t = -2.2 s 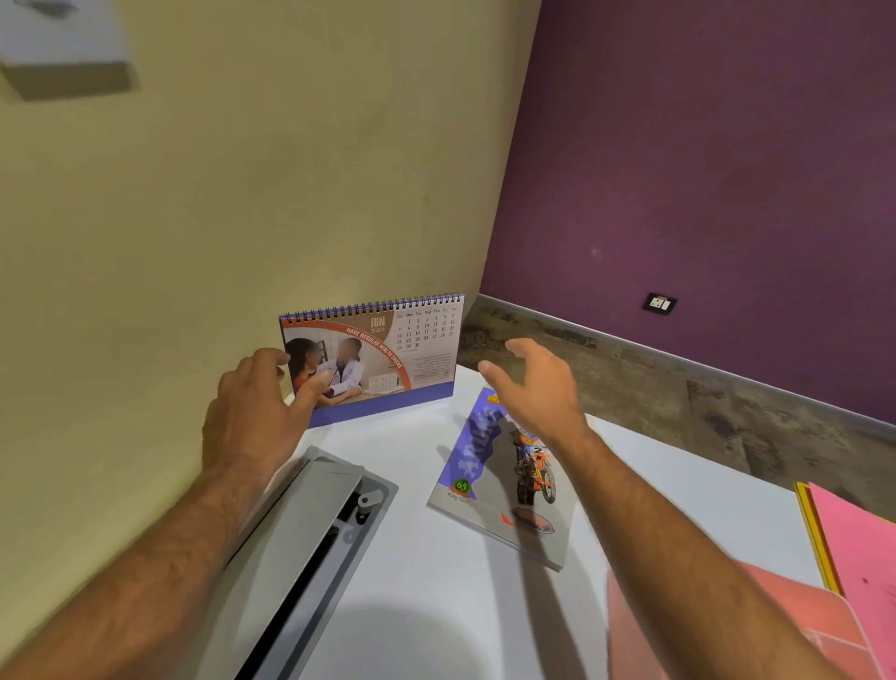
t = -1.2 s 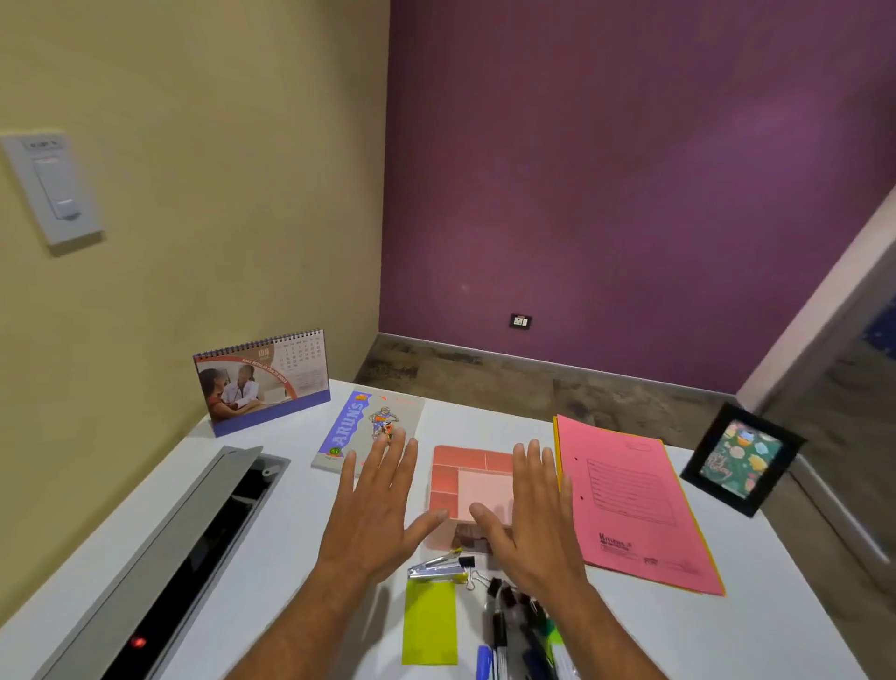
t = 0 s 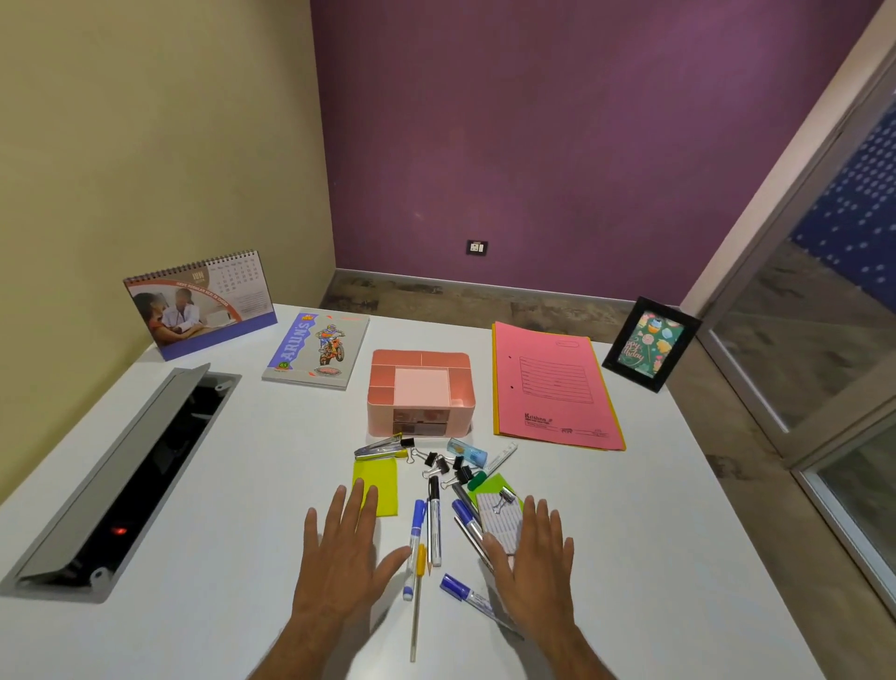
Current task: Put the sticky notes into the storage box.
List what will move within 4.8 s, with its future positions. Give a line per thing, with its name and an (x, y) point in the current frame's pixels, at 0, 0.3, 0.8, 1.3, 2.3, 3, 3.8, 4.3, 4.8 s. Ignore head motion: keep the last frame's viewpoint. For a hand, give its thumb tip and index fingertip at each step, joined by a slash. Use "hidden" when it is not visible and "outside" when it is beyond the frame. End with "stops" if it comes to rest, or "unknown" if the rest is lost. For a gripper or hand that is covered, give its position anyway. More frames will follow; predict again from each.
orange sticky note pad with printed back: (500, 522) (500, 522) (501, 528) (516, 495) (439, 349) (430, 347) (430, 347) (430, 347) hidden
yellow sticky note pad: (377, 485) (377, 485) (377, 485) (374, 493) (391, 439) (416, 391) (457, 327) (444, 355) (442, 351)
green sticky note pad: (496, 488) (496, 488) (496, 488) (496, 488) (496, 488) (496, 488) (496, 488) (508, 502) (497, 507)
left hand: (406, 531)/(368, 515) (391, 515)/(351, 484) (383, 495)/(341, 498) (374, 503)/(346, 503) (367, 435)/(373, 420) (388, 391)/(387, 378) (500, 490)/(501, 464) (489, 516)/(511, 482) (483, 541)/(492, 478)
right hand: (490, 534)/(533, 498) (498, 532)/(548, 521) (501, 542)/(536, 533) (527, 523)/(528, 518) (450, 347)/(440, 337) (440, 340)/(432, 347) (476, 326)/(466, 316) (458, 366)/(443, 352) (467, 352)/(469, 341)

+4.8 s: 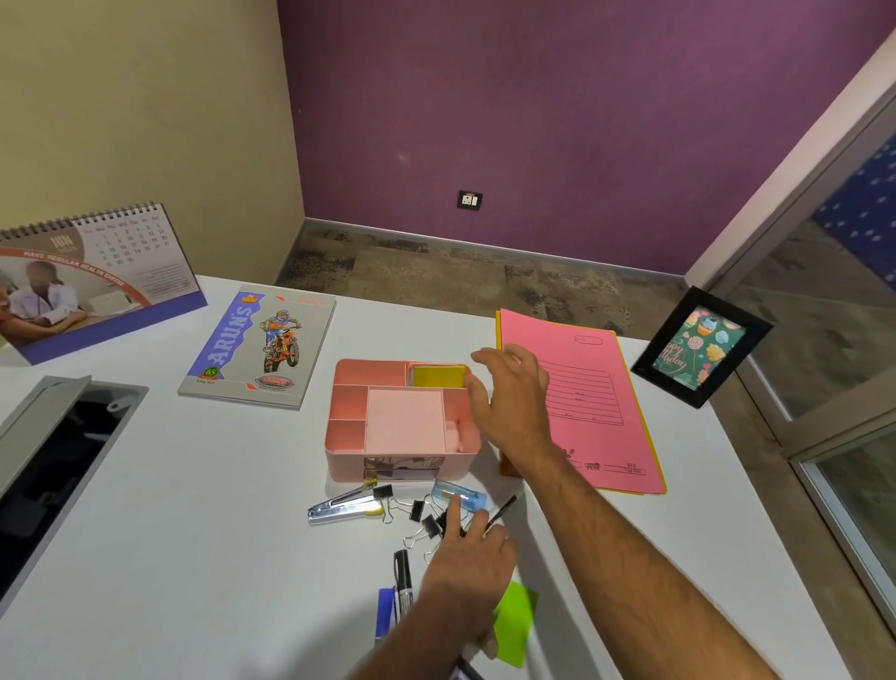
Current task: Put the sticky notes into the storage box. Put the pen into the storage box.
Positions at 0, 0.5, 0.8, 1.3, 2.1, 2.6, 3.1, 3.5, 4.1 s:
green sticky note pad: (512, 621) (500, 529) (445, 472) (451, 357) (425, 377) (436, 378) stops
silver and yellow stapler: (344, 505) (344, 505) (344, 505) (347, 506) (353, 497) (367, 453) (346, 389) (347, 408) (351, 405)
left hand: (486, 640)/(497, 542) (489, 513)/(486, 509) (439, 460)/(435, 457) (362, 521)/(335, 490) (344, 516)/(344, 489) (363, 478)/(352, 452) (443, 513)/(439, 501) unknown
right hand: (472, 375)/(474, 357) (492, 409)/(492, 402) (461, 463)/(451, 446) (488, 360)/(467, 339) (425, 402)/(424, 377) (373, 463)/(371, 422) (343, 397)/(353, 380) (341, 414)/(345, 401) (350, 396)/(353, 393)

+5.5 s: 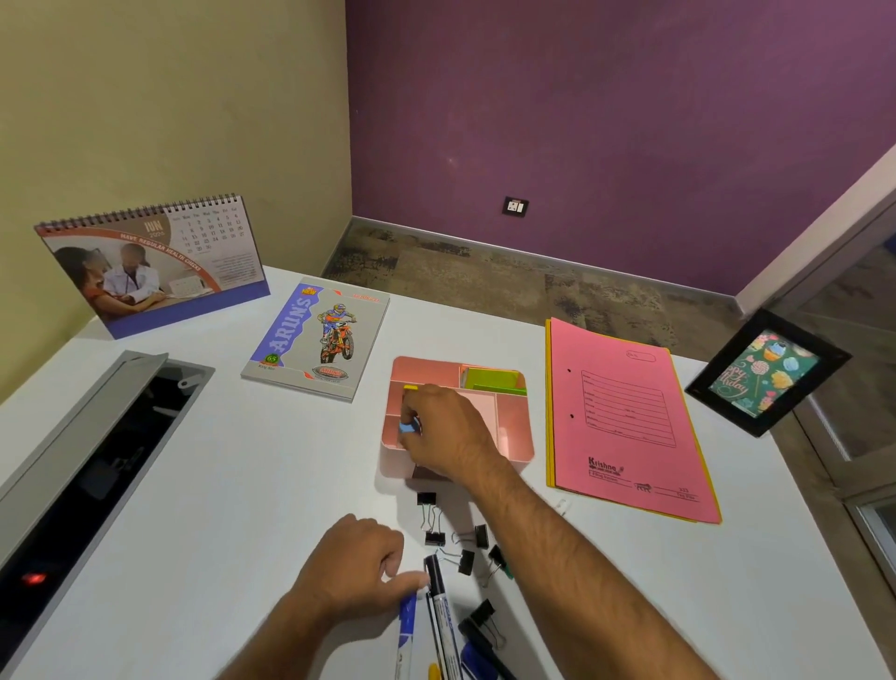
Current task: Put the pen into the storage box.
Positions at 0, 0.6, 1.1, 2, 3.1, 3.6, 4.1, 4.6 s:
slim blue-capped marker: (405, 638) (399, 636) (449, 523) (528, 440) (509, 454) stops
black-capped marker: (441, 616) (441, 616) (441, 616) (445, 634) (536, 499) (550, 443) (525, 459) (525, 459)
blue-capped whiteboard marker: (479, 663) (479, 663) (479, 663) (479, 663) (479, 663) outside (507, 660) (494, 543)
left hand: (431, 577)/(382, 573) (418, 587)/(382, 601) (456, 524)/(441, 524) (446, 581)/(424, 565) (512, 592)/(485, 575) outside (482, 647)/(486, 630) (498, 546)/(503, 525)
right hand: (409, 435)/(407, 423) (440, 435)/(440, 435) (446, 507)/(450, 495) (532, 449)/(527, 450) (546, 453)/(556, 433) (543, 443)/(554, 422) (543, 481)/(548, 464) (499, 580)/(487, 541)

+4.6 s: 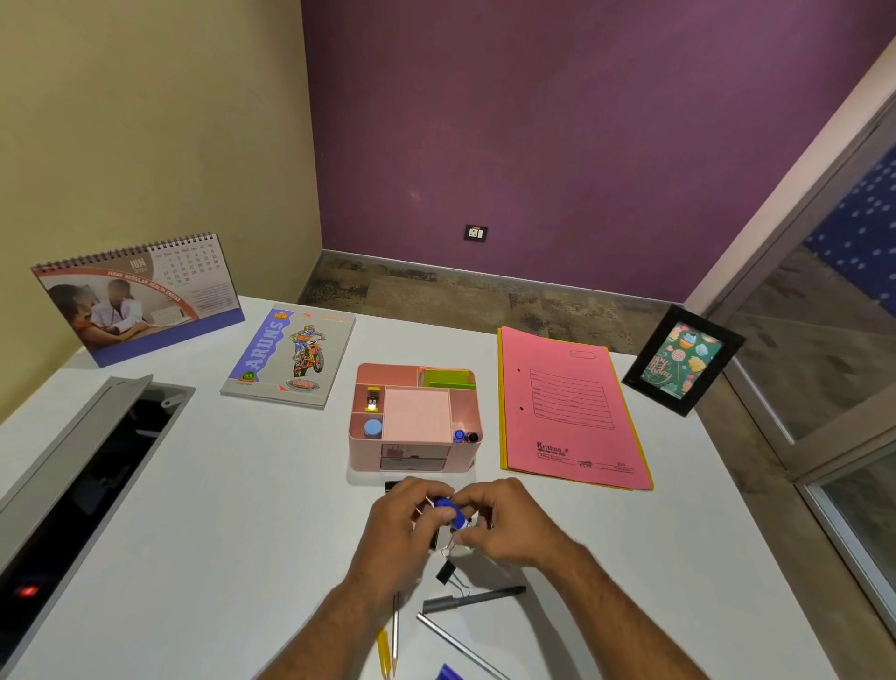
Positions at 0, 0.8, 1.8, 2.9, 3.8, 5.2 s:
blue-capped whiteboard marker: (452, 516) (488, 416) (458, 424) stops
blue-capped whiteboard marker: (448, 673) hidden (482, 565) (507, 378) (472, 431) (472, 431)
green-capped marker: (484, 521) (484, 521) (484, 521) (492, 510) (497, 512) (474, 404)
left hand: (448, 505)/(450, 487) (467, 663)/(462, 659) (460, 546)/(464, 548) (483, 528)/(467, 511) (479, 512)/(473, 507) (408, 567)/(381, 563)
right hand: (452, 536)/(441, 507) (491, 415)/(486, 405) (466, 519)/(459, 499) (513, 376)/(529, 358) (502, 439)/(492, 420) (473, 402)/(474, 391)

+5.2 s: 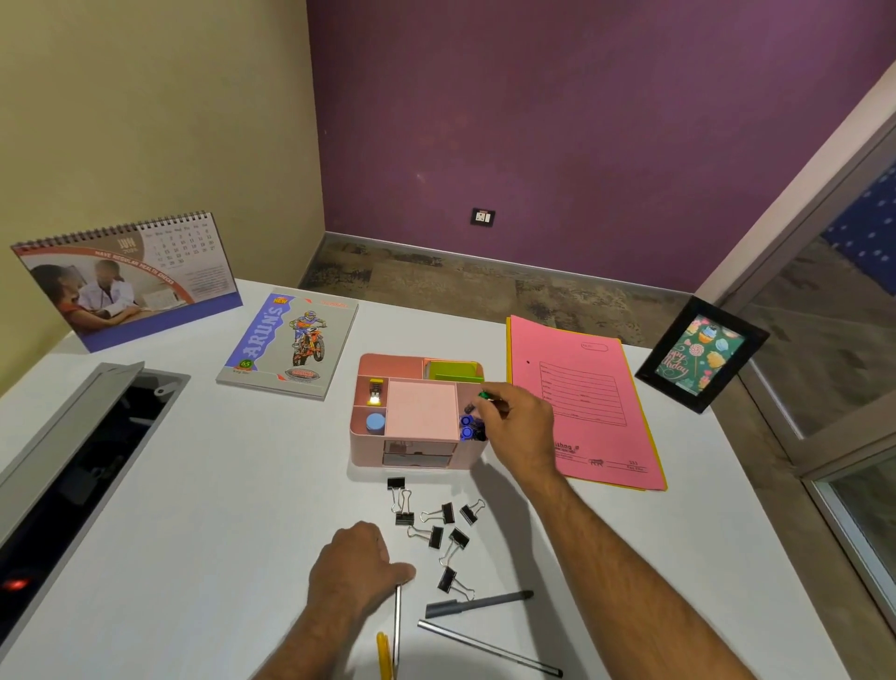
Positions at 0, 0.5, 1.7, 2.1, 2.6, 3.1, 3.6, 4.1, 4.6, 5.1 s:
green-capped marker: (483, 400) (477, 418) hidden hidden hidden hidden hidden hidden hidden hidden
short silver pen: (398, 624) (411, 596) (408, 358) (390, 370) hidden hidden hidden hidden hidden hidden
yellow-capped pen: (384, 656) (384, 656) (370, 662) (392, 606) (372, 476) (410, 411) (430, 340) (421, 371) (366, 373) (366, 373)
dark grey pen: (479, 603) (479, 603) (479, 603) (479, 603) (479, 603) (479, 603) (479, 603) (486, 603) (488, 600) (463, 482)
left hand: (412, 571)/(383, 566) (391, 550)/(389, 560) (364, 655)/(382, 642) (370, 579)/(366, 570) (365, 454)/(355, 435) (395, 403)/(373, 398) (456, 590)/(446, 569) (458, 589)/(445, 572) (435, 642)/(427, 613) (442, 492)/(429, 463)
right hand: (483, 398)/(484, 386) (486, 431)/(485, 418) (431, 354)/(431, 348) (418, 372)/(419, 363) (414, 371)/(413, 352) (401, 412)/(393, 368) (431, 336)/(435, 303) (425, 377)/(421, 354) (440, 367)/(439, 347) (433, 427)/(419, 409)

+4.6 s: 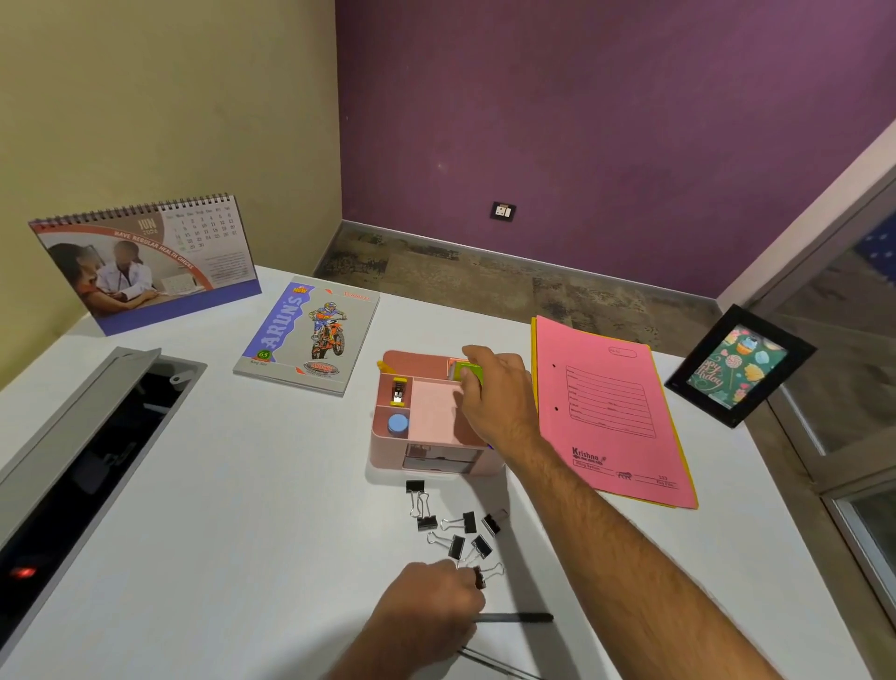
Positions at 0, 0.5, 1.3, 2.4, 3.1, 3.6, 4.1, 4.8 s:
dark grey pen: (510, 617) (493, 495) (472, 369) (438, 369) stops
long silver pen with dark tip: (498, 665) (498, 665) (498, 665) (475, 497) (435, 395) (428, 355) (430, 361) (433, 369)
left hand: (455, 660)/(447, 629) (470, 504)/(457, 473) (488, 624)/(468, 564) (406, 519)/(415, 529) (406, 455)/(413, 461) (379, 511)/(349, 467) (380, 521)/(344, 469) (381, 530)/(346, 477)
right hand: (469, 369)/(468, 348) (462, 434)/(448, 414) (473, 372)/(489, 321) (482, 350)/(472, 348) (430, 395)/(429, 378) (449, 376)/(447, 363) (427, 381)/(430, 361) (437, 446)/(446, 440)

